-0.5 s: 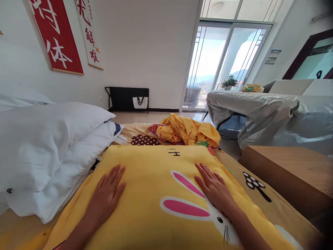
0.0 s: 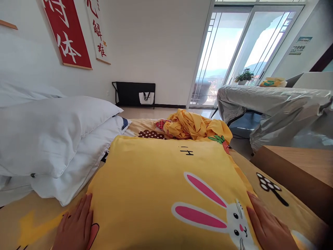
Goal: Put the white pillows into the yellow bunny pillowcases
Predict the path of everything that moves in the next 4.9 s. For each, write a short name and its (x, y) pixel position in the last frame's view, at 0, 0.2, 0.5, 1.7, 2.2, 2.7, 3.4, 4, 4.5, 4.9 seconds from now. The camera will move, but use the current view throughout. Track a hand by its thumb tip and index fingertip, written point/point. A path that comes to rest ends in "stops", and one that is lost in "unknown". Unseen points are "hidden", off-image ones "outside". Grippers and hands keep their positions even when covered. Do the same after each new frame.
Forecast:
pillow in yellow bunny pillowcase: (169, 198) (169, 198) (169, 198) (169, 198) (169, 198) (169, 198) (166, 182) (161, 182) (165, 182) (169, 175)
left hand: (92, 219)/(95, 197) (92, 217)/(95, 196) (148, 205)/(154, 182) (154, 199)/(155, 178) (149, 207)/(152, 184) (170, 141)/(171, 140) unknown

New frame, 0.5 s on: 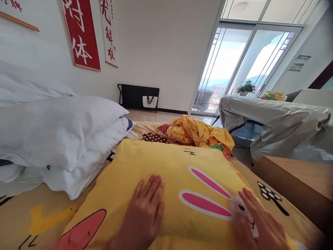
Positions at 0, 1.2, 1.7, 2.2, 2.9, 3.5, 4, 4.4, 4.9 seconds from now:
pillow in yellow bunny pillowcase: (174, 194) (174, 194) (174, 194) (174, 194) (169, 185) (163, 185) (170, 184) (176, 176) (256, 147)
left hand: (158, 202)/(165, 181) (161, 199)/(163, 178) (156, 206)/(160, 183) (177, 144)/(177, 144) unknown
right hand: (222, 212)/(223, 187) (206, 202)/(207, 182) outside/(281, 233) (183, 143)/(179, 139) (193, 154)/(191, 153) (210, 158)/(212, 157) unknown

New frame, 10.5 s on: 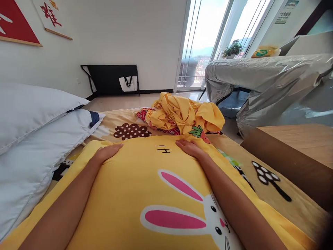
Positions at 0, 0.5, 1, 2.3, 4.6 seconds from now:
left hand: (123, 144)/(123, 145) (104, 150)/(106, 149) (129, 148)/(134, 135) unknown
right hand: (177, 142)/(175, 142) (192, 140)/(194, 138) (167, 145)/(164, 135) outside unknown

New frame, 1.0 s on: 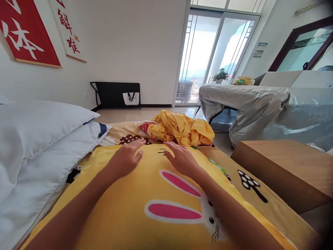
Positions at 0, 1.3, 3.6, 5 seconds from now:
pillow in yellow bunny pillowcase: (151, 198) (151, 198) hidden outside
right hand: (168, 153)/(165, 146) (265, 231)/(272, 206) unknown

